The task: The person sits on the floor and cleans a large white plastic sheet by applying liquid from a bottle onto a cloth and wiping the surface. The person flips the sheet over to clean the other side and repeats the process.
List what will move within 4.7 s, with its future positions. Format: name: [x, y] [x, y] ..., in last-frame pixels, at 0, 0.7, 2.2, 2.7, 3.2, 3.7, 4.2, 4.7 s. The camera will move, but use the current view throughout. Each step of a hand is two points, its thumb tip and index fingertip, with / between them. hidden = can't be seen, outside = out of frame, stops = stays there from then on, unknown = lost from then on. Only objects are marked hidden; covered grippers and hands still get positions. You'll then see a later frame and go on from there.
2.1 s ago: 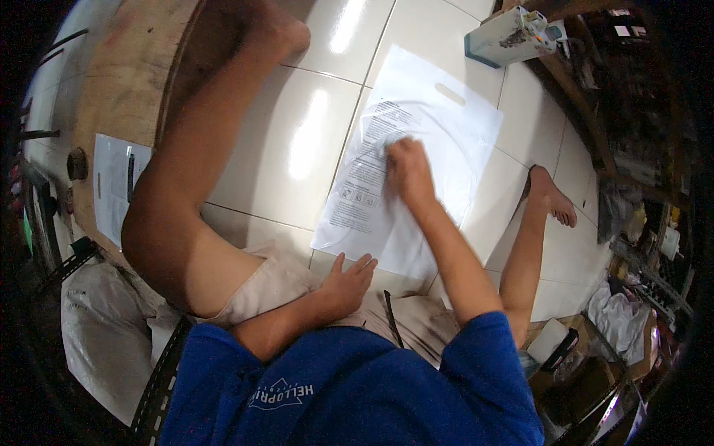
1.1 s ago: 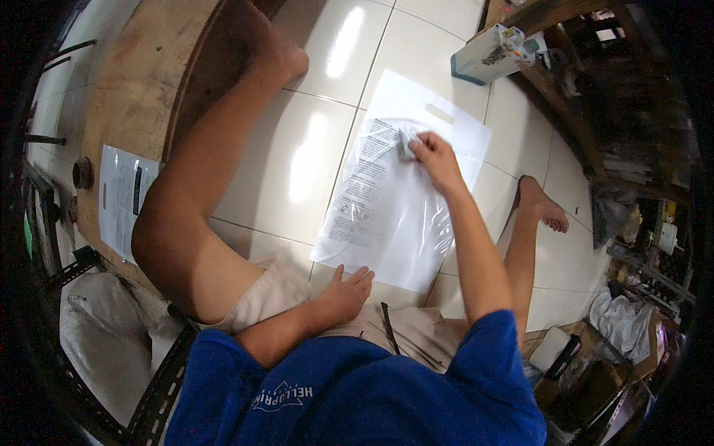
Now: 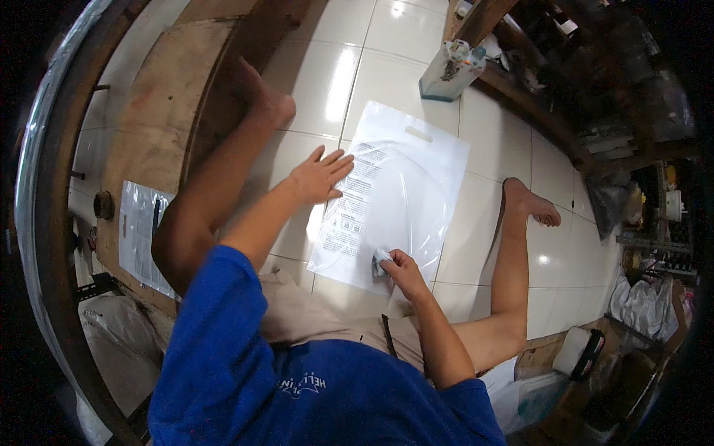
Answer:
white plastic solvent jug: [451, 70] [451, 70] [451, 70] [451, 70] [450, 81] [370, 197] [378, 202] [365, 185]
small stained white cloth: [380, 263] [377, 265] [409, 234] [447, 219] [457, 218] [433, 224] [431, 231] [402, 236]
left hand: [337, 197]/[350, 166] [321, 233]/[338, 188] [338, 265]/[349, 217] [430, 103]/[408, 66] [430, 87]/[433, 56] [358, 215]/[396, 179] [365, 223]/[410, 186] [377, 220]/[418, 191]
right hand: [381, 263]/[380, 262] [378, 268]/[379, 267] [420, 237]/[414, 225] [451, 222]/[450, 205] [461, 223]/[459, 209] [433, 229]/[437, 215] [431, 236]/[436, 231] [409, 231]/[410, 225]

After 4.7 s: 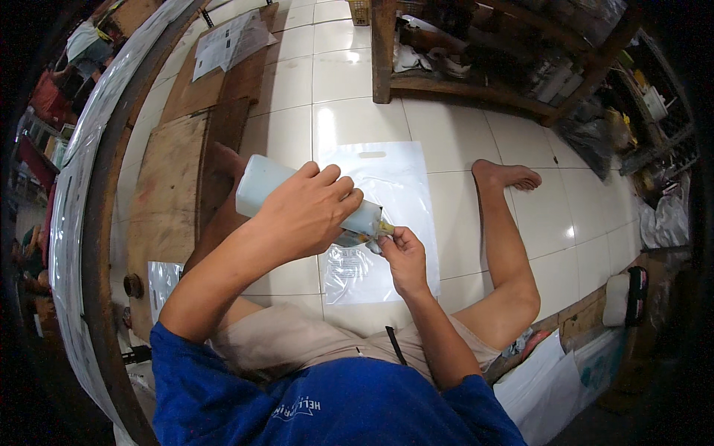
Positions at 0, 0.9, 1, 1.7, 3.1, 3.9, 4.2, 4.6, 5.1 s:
white plastic solvent jug: [307, 203] [305, 189] [305, 189] [347, 146] [374, 93] stops
small stained white cloth: [376, 244] [368, 241] [368, 241] [399, 186] [336, 284] [337, 287] [337, 238] [339, 287] [333, 204]
left hand: [331, 229]/[353, 196] [338, 212]/[351, 194] [338, 212]/[351, 194] [332, 153]/[332, 126] [363, 329]/[356, 307] [365, 335]/[360, 310] [363, 336]/[359, 311] [362, 333]/[357, 309] [353, 322]/[351, 302]
right hand: [380, 238]/[380, 233] [375, 231]/[372, 227] [375, 232]/[373, 226] [407, 191]/[409, 185] [350, 294]/[339, 285] [350, 289]/[341, 280] [347, 251]/[337, 244] [351, 291]/[343, 284] [344, 211]/[337, 207]

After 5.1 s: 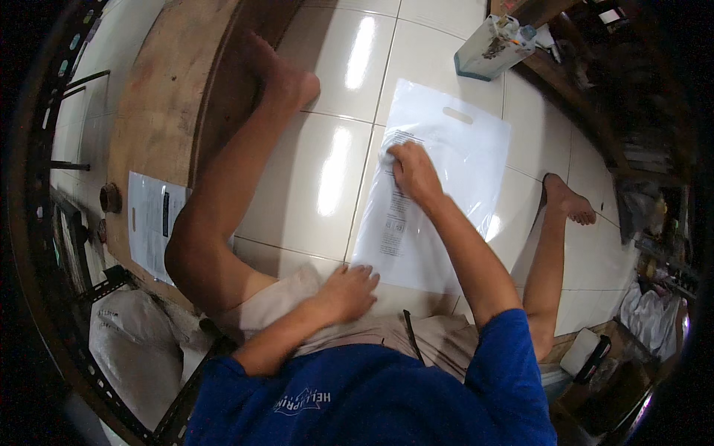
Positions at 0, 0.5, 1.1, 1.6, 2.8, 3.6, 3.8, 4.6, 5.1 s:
small stained white cloth: [388, 153] [375, 202] [381, 180] [398, 144] [397, 133] [405, 143] [427, 155] [427, 153] [429, 164]
left hand: [368, 299]/[371, 272] [361, 211]/[378, 154] [372, 195]/[389, 137] [369, 193]/[388, 129] unknown
right hand: [399, 167]/[392, 158] [386, 219]/[376, 207] [389, 195]/[385, 184] [406, 154]/[402, 148] [400, 143]/[402, 136] [410, 154]/[407, 149] [426, 158]/[426, 156] [429, 160]/[429, 157] [425, 169]/[426, 167]

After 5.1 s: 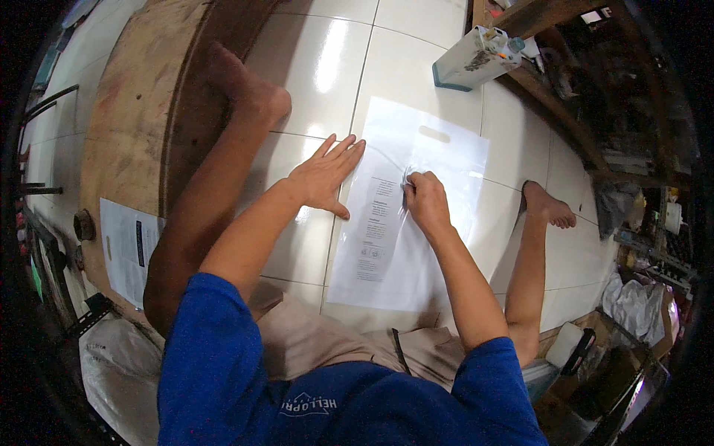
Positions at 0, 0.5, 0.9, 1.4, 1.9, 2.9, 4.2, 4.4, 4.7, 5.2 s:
small stained white cloth: [407, 181] [409, 187] [410, 190] [415, 185] [391, 191] [366, 202] [361, 213] [393, 227] [376, 223] [394, 232]
right hand: [404, 185]/[405, 183] [406, 193]/[408, 191] [409, 198]/[409, 198] [412, 193]/[412, 189] [391, 200]/[390, 199] [371, 211]/[374, 208] [372, 224]/[367, 220] [393, 231]/[393, 231] [379, 233]/[379, 232] [395, 237]/[395, 236]

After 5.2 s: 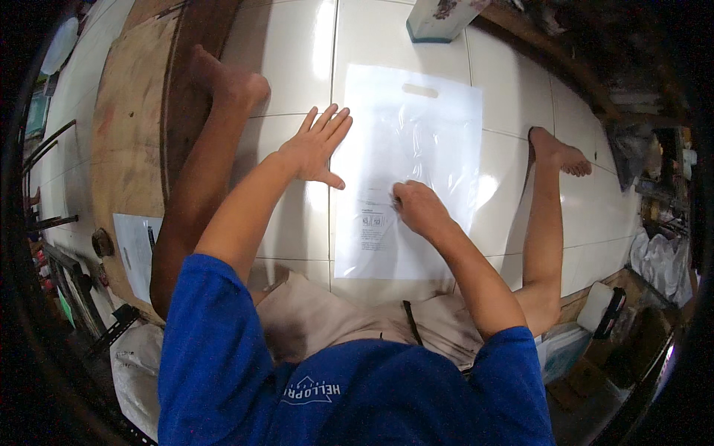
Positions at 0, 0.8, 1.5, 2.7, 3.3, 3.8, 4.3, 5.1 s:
small stained white cloth: [396, 198] [377, 201] [393, 215] [364, 209] [407, 235] [399, 246] [394, 248] [384, 251]
right hand: [398, 203]/[398, 202] [383, 211]/[380, 208] [394, 220]/[396, 215] [375, 219]/[372, 216] [421, 228]/[420, 229] [414, 247]/[415, 239] [401, 263]/[413, 243] [403, 282]/[410, 279]

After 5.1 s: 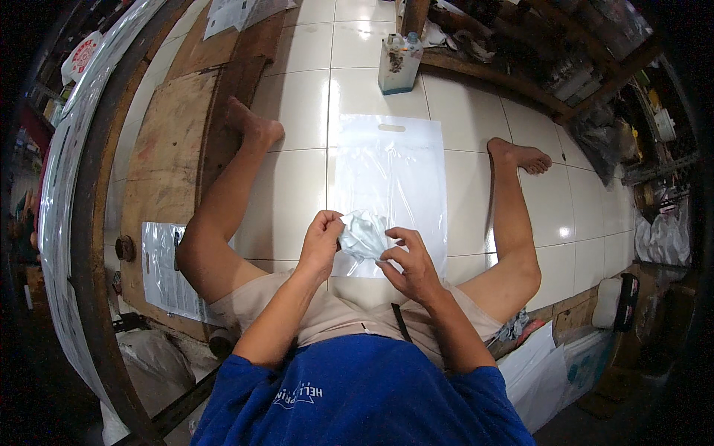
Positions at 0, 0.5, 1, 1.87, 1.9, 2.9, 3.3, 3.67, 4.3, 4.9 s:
white plastic solvent jug: [399, 64] [399, 64] [399, 64] [399, 64] [399, 64] [399, 64] [399, 64] [399, 62] [380, 164] [383, 169]
small stained white cloth: [364, 235] [361, 248] [376, 249] [388, 243] [387, 243] [380, 253] [413, 224] [430, 217] [430, 201] [416, 211]
left hand: [343, 221]/[345, 219] [350, 227]/[351, 225] [365, 250]/[365, 241] [370, 252]/[375, 235] [371, 253]/[376, 235] [369, 244]/[373, 237] [374, 175]/[374, 179] [393, 74]/[374, 56] [355, 186]/[372, 147] [363, 196]/[397, 159]
right hand: [383, 262]/[387, 255] [361, 260]/[360, 232] [379, 249]/[378, 228] [381, 256]/[395, 208] [382, 257]/[395, 208] [376, 258]/[380, 248] [408, 224]/[408, 220] [431, 218]/[429, 206] [430, 205]/[430, 190] [420, 214]/[421, 196]

